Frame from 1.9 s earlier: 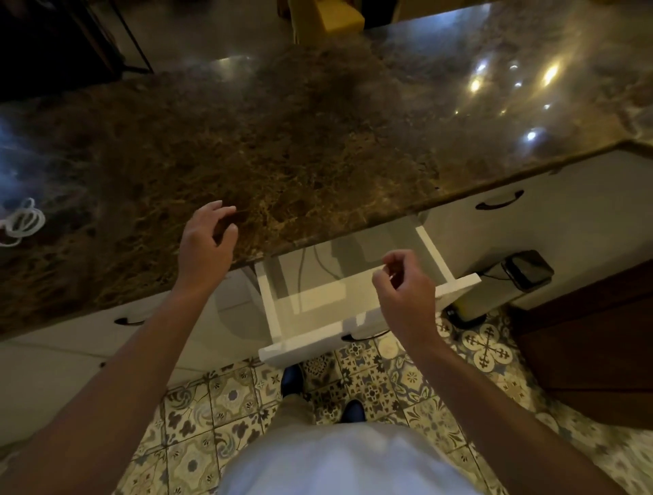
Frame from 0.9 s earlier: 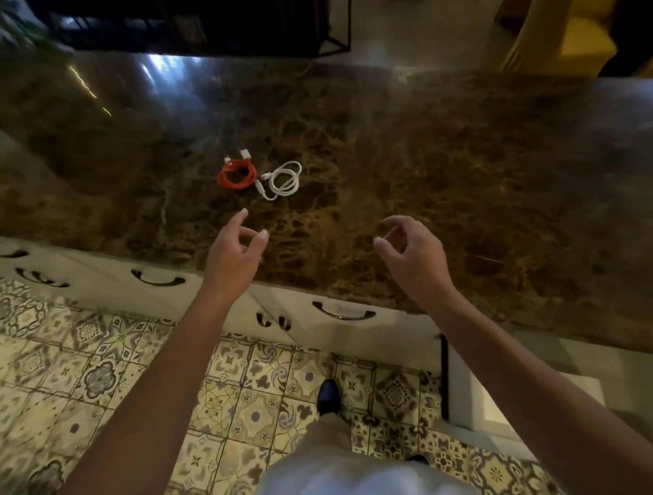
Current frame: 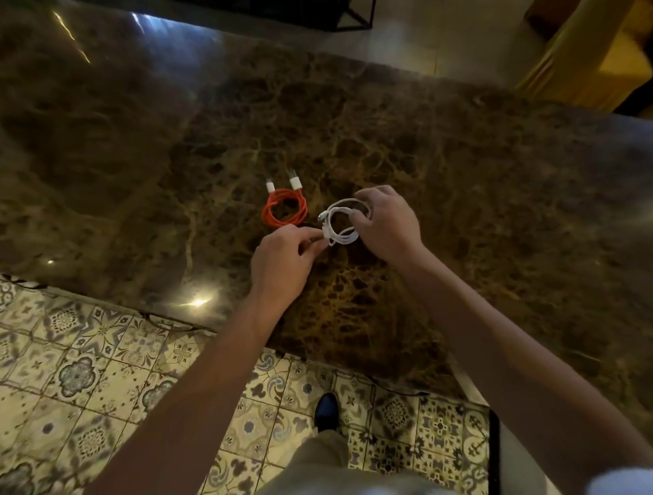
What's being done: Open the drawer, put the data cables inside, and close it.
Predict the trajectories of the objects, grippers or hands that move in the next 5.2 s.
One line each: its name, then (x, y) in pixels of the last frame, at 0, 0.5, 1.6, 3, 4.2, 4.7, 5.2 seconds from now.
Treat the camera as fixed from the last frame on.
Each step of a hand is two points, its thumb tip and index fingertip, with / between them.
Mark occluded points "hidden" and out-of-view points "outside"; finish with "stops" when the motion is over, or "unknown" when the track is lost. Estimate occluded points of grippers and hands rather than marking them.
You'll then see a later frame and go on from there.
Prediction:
white coiled data cable: (344, 221) (341, 230) (502, 306) (616, 472) (636, 487) stops
left hand: (326, 239)/(323, 229) (331, 233)/(325, 232) (489, 303)/(491, 265) (611, 462)/(608, 450) outside/(639, 475) (610, 423)/(619, 401) (324, 236)/(323, 222)
right hand: (351, 203)/(358, 188) (352, 219)/(353, 211) (527, 311)/(527, 300) (652, 488)/(640, 477) outside outside/(651, 406) (415, 257)/(414, 245)

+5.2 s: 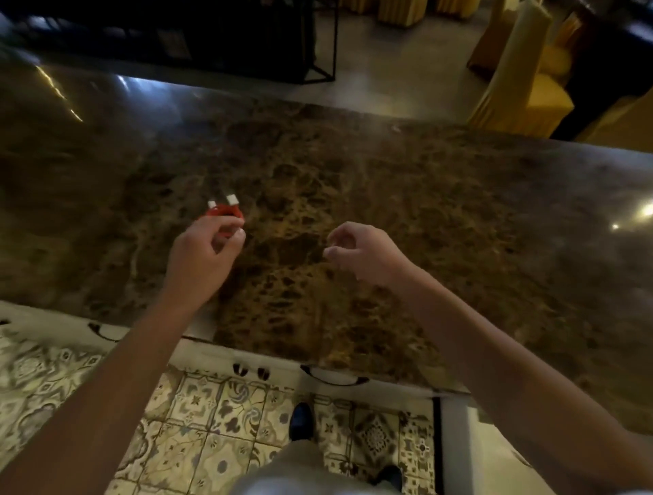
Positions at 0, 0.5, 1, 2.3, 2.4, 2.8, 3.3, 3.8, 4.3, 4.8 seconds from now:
red coiled data cable: (225, 216) (220, 219) (290, 221) outside (583, 492) outside outside stops
white drawer with dark handle: (500, 464) (500, 464) (500, 464) (500, 464) (500, 464) (500, 464) (500, 464) (500, 464) (499, 469) (489, 417)
left hand: (240, 233)/(241, 223) (212, 213)/(199, 195) (282, 212)/(285, 198) (527, 456)/(532, 447) (520, 458)/(519, 453) (506, 463)/(494, 453) (540, 470)/(532, 456) outside outside/(578, 494) (534, 479)/(562, 427)
right hand: (323, 248)/(327, 240) (230, 216)/(248, 196) (305, 219)/(306, 219) (548, 478)/(552, 481) (544, 483)/(549, 484) (526, 485)/(538, 494) (541, 471)/(542, 474) outside outside outside

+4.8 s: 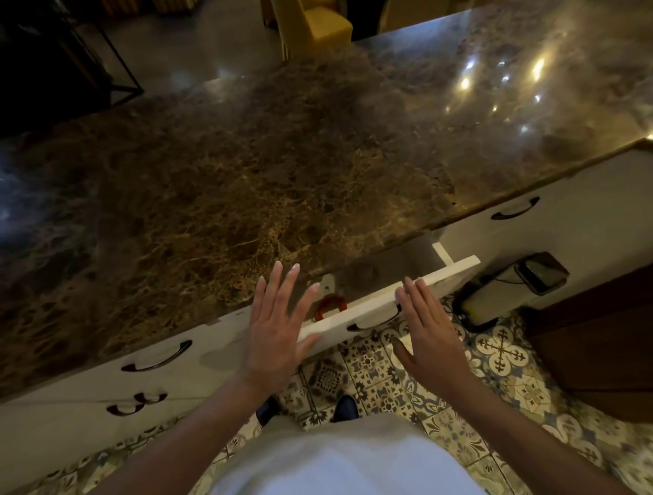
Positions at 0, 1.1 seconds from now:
white drawer with dark handle: (372, 304) (356, 277)
left hand: (321, 329)/(310, 280) (288, 289)/(286, 251)
right hand: (394, 337)/(404, 289) (358, 298)/(382, 257)

